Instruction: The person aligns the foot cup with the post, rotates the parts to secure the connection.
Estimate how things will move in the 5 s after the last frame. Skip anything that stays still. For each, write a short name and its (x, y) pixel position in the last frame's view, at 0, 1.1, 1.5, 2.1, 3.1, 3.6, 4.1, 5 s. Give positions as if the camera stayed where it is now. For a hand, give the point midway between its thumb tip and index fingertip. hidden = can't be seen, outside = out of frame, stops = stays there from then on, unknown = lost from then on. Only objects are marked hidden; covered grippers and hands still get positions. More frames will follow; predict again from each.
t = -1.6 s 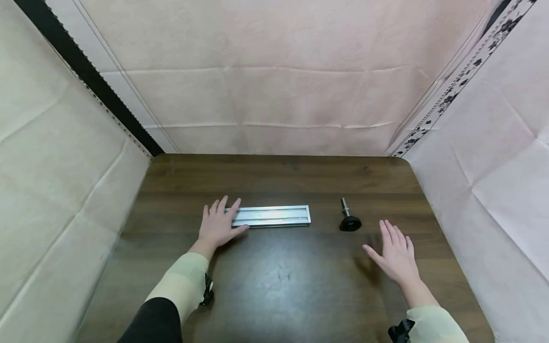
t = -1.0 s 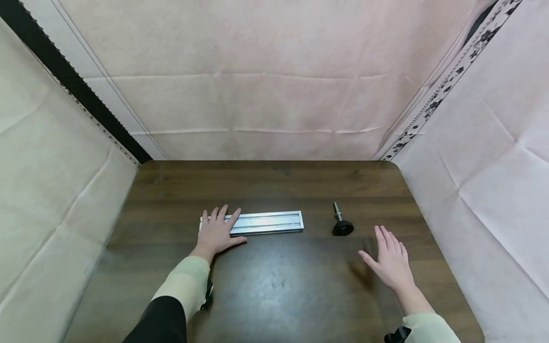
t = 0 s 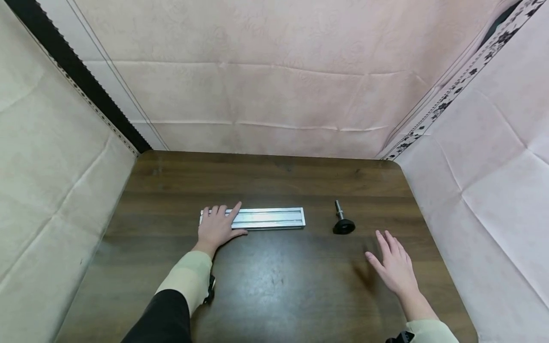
silver aluminium profile post: (252, 218) (246, 219) (242, 222) stops
left hand: (242, 217) (229, 222) (223, 227) stops
right hand: (371, 242) (356, 236) (348, 226) (342, 225) (343, 228) (342, 227) (343, 228) (342, 222)

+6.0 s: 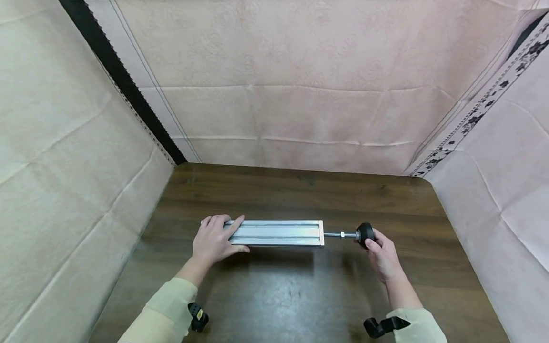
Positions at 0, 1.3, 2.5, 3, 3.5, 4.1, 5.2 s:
right hand: (362, 235) (360, 232) (363, 233) (363, 230) (364, 221) (362, 224) (364, 227)

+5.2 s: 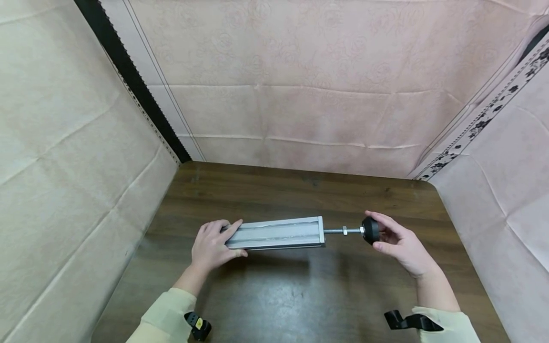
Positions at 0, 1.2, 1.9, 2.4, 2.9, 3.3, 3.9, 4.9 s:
right hand: (368, 229) (368, 224) (369, 230) (368, 227) (366, 226) (370, 229) (369, 224) (375, 220)

